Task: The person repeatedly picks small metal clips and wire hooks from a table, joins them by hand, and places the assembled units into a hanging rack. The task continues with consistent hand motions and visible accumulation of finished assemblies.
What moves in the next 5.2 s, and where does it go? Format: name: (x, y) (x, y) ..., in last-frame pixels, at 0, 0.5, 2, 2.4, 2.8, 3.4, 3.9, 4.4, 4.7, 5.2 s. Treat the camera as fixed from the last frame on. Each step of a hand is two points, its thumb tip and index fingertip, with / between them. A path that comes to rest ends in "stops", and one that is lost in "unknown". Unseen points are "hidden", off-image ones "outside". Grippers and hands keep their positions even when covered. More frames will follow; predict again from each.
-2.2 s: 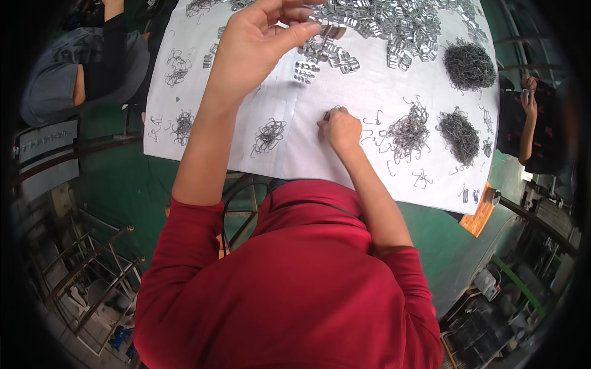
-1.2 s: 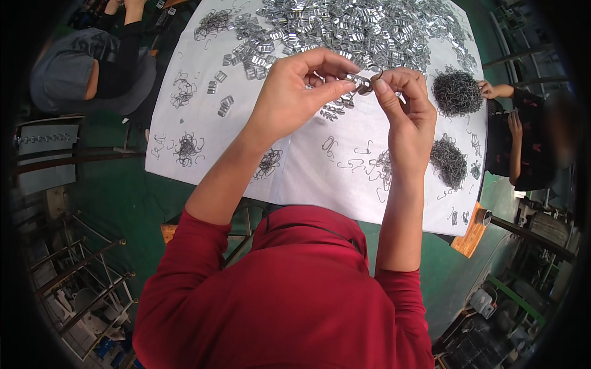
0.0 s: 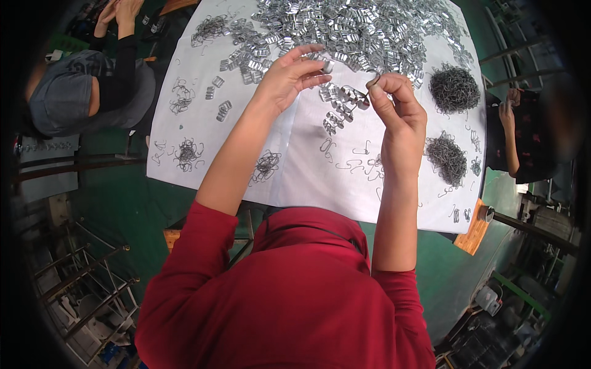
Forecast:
chain of metal clips and hooks: (342, 105) (339, 109) (319, 102) (338, 109) (353, 105) (410, 115) (405, 121) (404, 120) (410, 121) (390, 125)
wire hook: (374, 81) (366, 84) (335, 82) (361, 88) hidden hidden hidden hidden hidden hidden
slotted metal clip: (319, 65) (359, 69) (342, 58) (373, 64) (383, 79) (443, 101) (432, 103) hidden hidden hidden
wire hook: hidden hidden (363, 151) (395, 64) (417, 58) (477, 93) (462, 89) (448, 82) (452, 83) hidden
slotted metal clip: hidden hidden hidden hidden hidden (331, 89) (338, 84) (421, 47) (447, 64) hidden
left hand: (319, 61)/(321, 53) (351, 73)/(352, 56) (326, 57)/(330, 35) (358, 74)/(359, 51) (344, 44)/(354, 36) (340, 109)/(338, 96) (340, 80)/(342, 78) (409, 50)/(407, 29) (436, 69)/(433, 42) (448, 46)/(459, 24)
right hand: (370, 88)/(369, 86) (363, 95)/(364, 94) (367, 142)/(365, 146) (400, 74)/(398, 72) (418, 70)/(415, 62) (483, 107)/(473, 93) (465, 101)/(457, 90) (450, 88)/(449, 82) (455, 92)/(464, 88) (455, 90)/(449, 67)

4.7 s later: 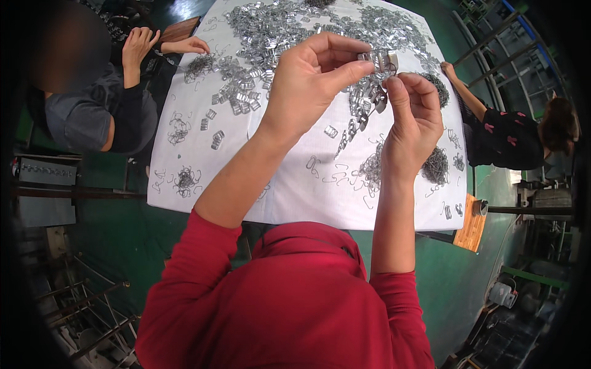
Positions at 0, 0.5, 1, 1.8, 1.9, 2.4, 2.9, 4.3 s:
chain of metal clips and hooks: (362, 113) (348, 119) (299, 121) (301, 102) (303, 98) (326, 98) (349, 62) (392, 87)
slotted metal clip: (379, 62) hidden hidden (330, 35) (337, 37) (361, 33) (375, 16) (409, 62)
wire hook: hidden hidden (342, 165) (348, 122) (363, 86) (379, 10) (402, 2) (431, 42)
left hand: (369, 67)/(367, 49) (370, 47)/(379, 29) (295, 21)/outside (308, 33)/(309, 14) (315, 36)/(316, 17) (351, 40)/(348, 24) (358, 15)/(359, 6) (414, 15)/(415, 3)
right hand: (392, 81)/(400, 77) (393, 80)/(388, 66) (343, 166)/(345, 165) (349, 126)/(350, 120) (367, 87)/(366, 80) (385, 25)/(389, 26) (398, 16)/(394, 9) (433, 54)/(428, 47)

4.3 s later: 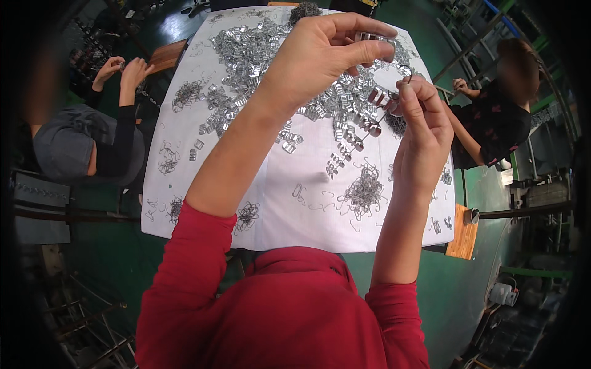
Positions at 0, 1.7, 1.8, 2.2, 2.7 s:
chain of metal clips and hooks: (366, 127) hidden (282, 151) (271, 116) (297, 116)
slotted metal clip: (377, 42) hidden hidden (307, 16) (329, 25)
wire hook: hidden (317, 202) (315, 198) (341, 33) outside
right hand: (407, 89)/(403, 81) (317, 207)/(318, 204) (316, 198)/(316, 196) (352, 29)/(346, 27) outside

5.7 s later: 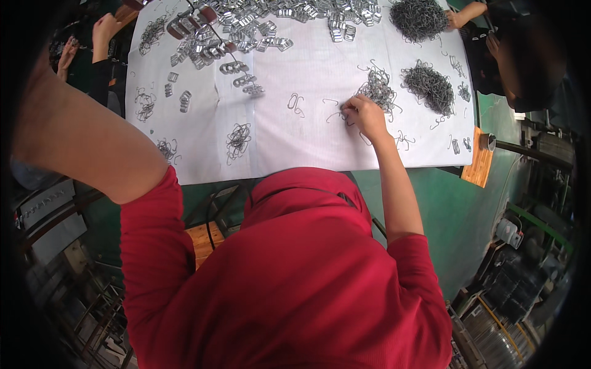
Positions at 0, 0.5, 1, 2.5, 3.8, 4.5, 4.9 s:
chain of metal clips and hooks: hidden hidden hidden (312, 13) outside hidden hidden
wire hook: (343, 111) (324, 92) (304, 56) hidden hidden hidden hidden
right hand: (347, 111)/(348, 109) (327, 92)/(324, 91) (309, 59)/(311, 56) unknown

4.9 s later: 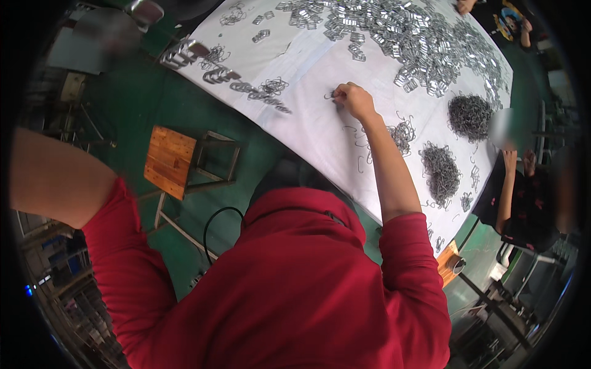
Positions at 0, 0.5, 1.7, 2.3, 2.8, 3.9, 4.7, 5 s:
chain of metal clips and hooks: hidden (136, 185) (121, 293) (129, 317) (118, 314) (117, 314) (130, 334) (139, 340)
third chain of metal clips: hidden hidden outside outside outside (146, 348) stops
wire hook: (330, 96) (313, 85) (99, 333) (82, 356) (86, 354) (85, 350) hidden hidden
right hand: (340, 99)/(339, 95) (317, 84)/(316, 88) (100, 333)/(99, 332) unknown

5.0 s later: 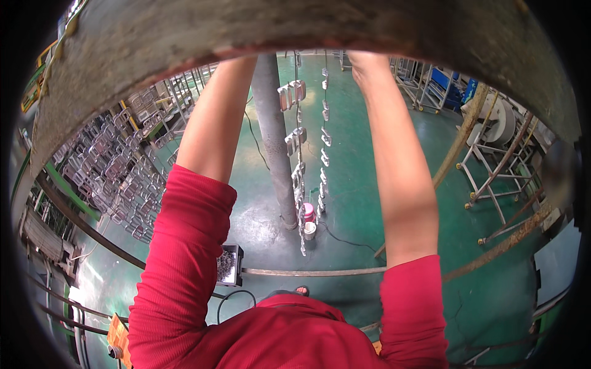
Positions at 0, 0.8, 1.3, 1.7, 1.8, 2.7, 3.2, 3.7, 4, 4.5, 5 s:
chain of metal clips and hooks: (326, 137) (305, 147) (306, 144) (314, 144) (317, 141) (317, 149) (302, 159) (302, 159) hidden hidden hidden
second chain of metal clips: (295, 140) (301, 142) (299, 141) (304, 136) (305, 134) (313, 146) (301, 158) (301, 158) hidden hidden hidden
third chain of metal clips: (299, 143) (302, 142) (299, 141) (307, 141) (308, 139) (314, 148) (301, 162) (301, 162) hidden hidden hidden
left hand: outside/(279, 2) (240, 60)/(246, 58) (239, 76)/(249, 70) (228, 100)/(238, 93) (223, 113)/(233, 105) (222, 186)/(231, 176) outside outside outside outside unknown
right hand: (329, 13)/(330, 13) outside (328, 16)/(324, 16) (315, 9)/(314, 9) (311, 7)/(311, 7) (321, 16)/(321, 14) (360, 307)/(361, 304) outside outside outside outside

